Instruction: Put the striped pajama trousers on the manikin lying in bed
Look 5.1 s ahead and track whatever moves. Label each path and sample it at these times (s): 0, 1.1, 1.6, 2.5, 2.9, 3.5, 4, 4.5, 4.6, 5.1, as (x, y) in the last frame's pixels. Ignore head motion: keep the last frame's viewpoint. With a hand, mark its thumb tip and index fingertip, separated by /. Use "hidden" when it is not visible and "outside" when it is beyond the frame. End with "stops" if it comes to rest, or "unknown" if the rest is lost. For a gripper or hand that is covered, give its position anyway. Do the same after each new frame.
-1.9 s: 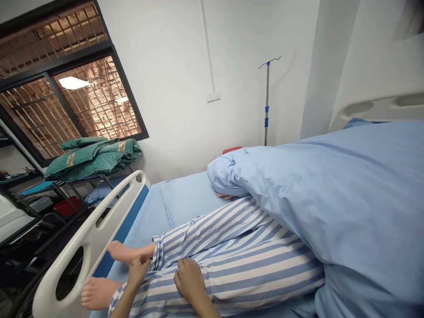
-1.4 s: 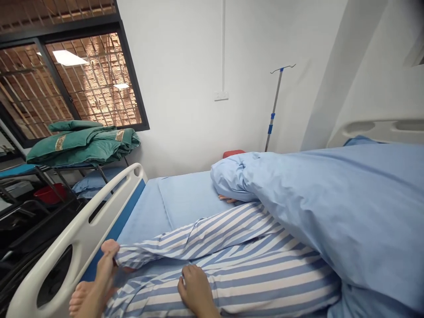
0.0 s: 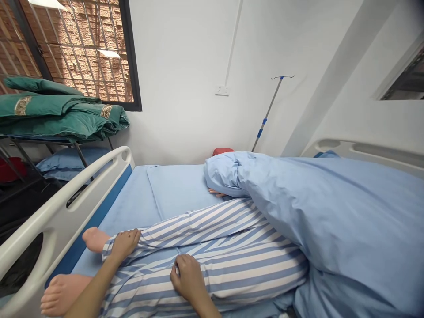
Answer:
blue and white striped pajama trousers: (215, 250) (213, 246) (196, 238) (199, 239) (199, 239) (204, 237) stops
left hand: (134, 237)/(140, 233) (139, 226)/(141, 230) unknown
right hand: (177, 268)/(176, 269) (165, 248)/(169, 257) (130, 221)/(133, 228) (150, 209)/(149, 219) (150, 210)/(151, 219) (154, 211)/(154, 220) (165, 202)/(166, 208) (165, 203)/(167, 210) (164, 203)/(166, 209) (169, 205)/(170, 213)

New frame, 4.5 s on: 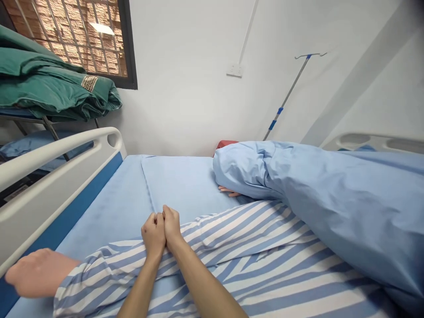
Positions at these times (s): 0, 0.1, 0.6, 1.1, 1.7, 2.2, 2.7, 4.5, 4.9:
blue and white striped pajama trousers: (225, 263) (225, 261) (227, 258) (229, 258) (231, 259) (235, 259) (242, 258) hidden (240, 258)
left hand: (160, 213)/(159, 225) (159, 213)/(159, 224) (163, 213)/(162, 224) (173, 197)/(174, 206) (176, 204)/(178, 212) (183, 204)/(184, 213) (195, 197)/(196, 206) unknown
right hand: (164, 205)/(167, 215) (163, 205)/(166, 214) (169, 208)/(171, 221) (179, 202)/(180, 211) (182, 200)/(183, 209) (189, 202)/(189, 214) (198, 197)/(199, 205) (232, 203)/(231, 211) (205, 202)/(208, 213)

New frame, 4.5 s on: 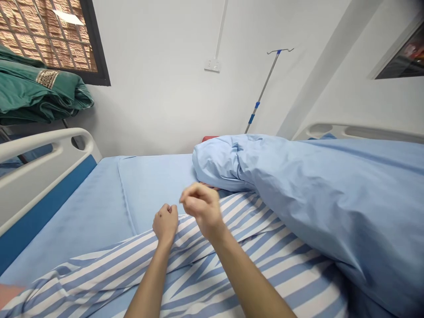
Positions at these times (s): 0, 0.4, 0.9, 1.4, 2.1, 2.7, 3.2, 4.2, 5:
blue and white striped pajama trousers: hidden (212, 258) (218, 255) (212, 256) (224, 255) (221, 252) (223, 253) (226, 250) (234, 248)
right hand: (186, 205)/(187, 214) (177, 204)/(180, 215) (188, 194)/(189, 204) (186, 194)/(189, 205) (197, 192)/(200, 203) (200, 191)/(202, 201) (205, 192)/(208, 202) (213, 186)/(216, 194) (222, 183)/(224, 189)

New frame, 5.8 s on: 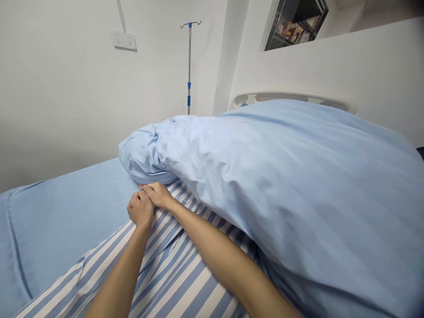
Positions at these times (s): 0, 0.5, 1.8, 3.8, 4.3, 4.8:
blue and white striped pajama trousers: (154, 260) (156, 256) (147, 267) (101, 313) (100, 314) outside
right hand: (142, 185)/(145, 195) (153, 176)/(157, 185) (154, 177)/(160, 183) unknown

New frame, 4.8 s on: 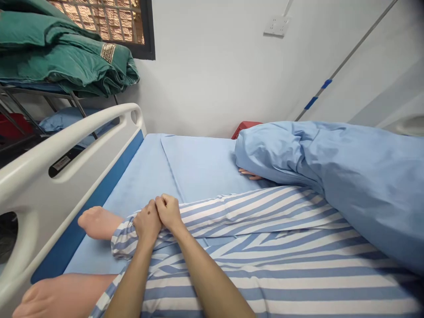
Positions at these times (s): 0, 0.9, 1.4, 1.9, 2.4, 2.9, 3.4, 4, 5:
blue and white striped pajama trousers: (242, 238) (243, 239) (238, 241) (243, 239) (243, 238) (242, 239) (247, 239) (246, 238) (253, 238)
right hand: (156, 200)/(162, 211) (167, 190)/(168, 203) (168, 189)/(170, 202) (177, 187)/(175, 201) (180, 186)/(181, 198) (183, 188)/(183, 201) (189, 186)/(184, 199) (192, 183)/(190, 196) (207, 181)/(206, 193)

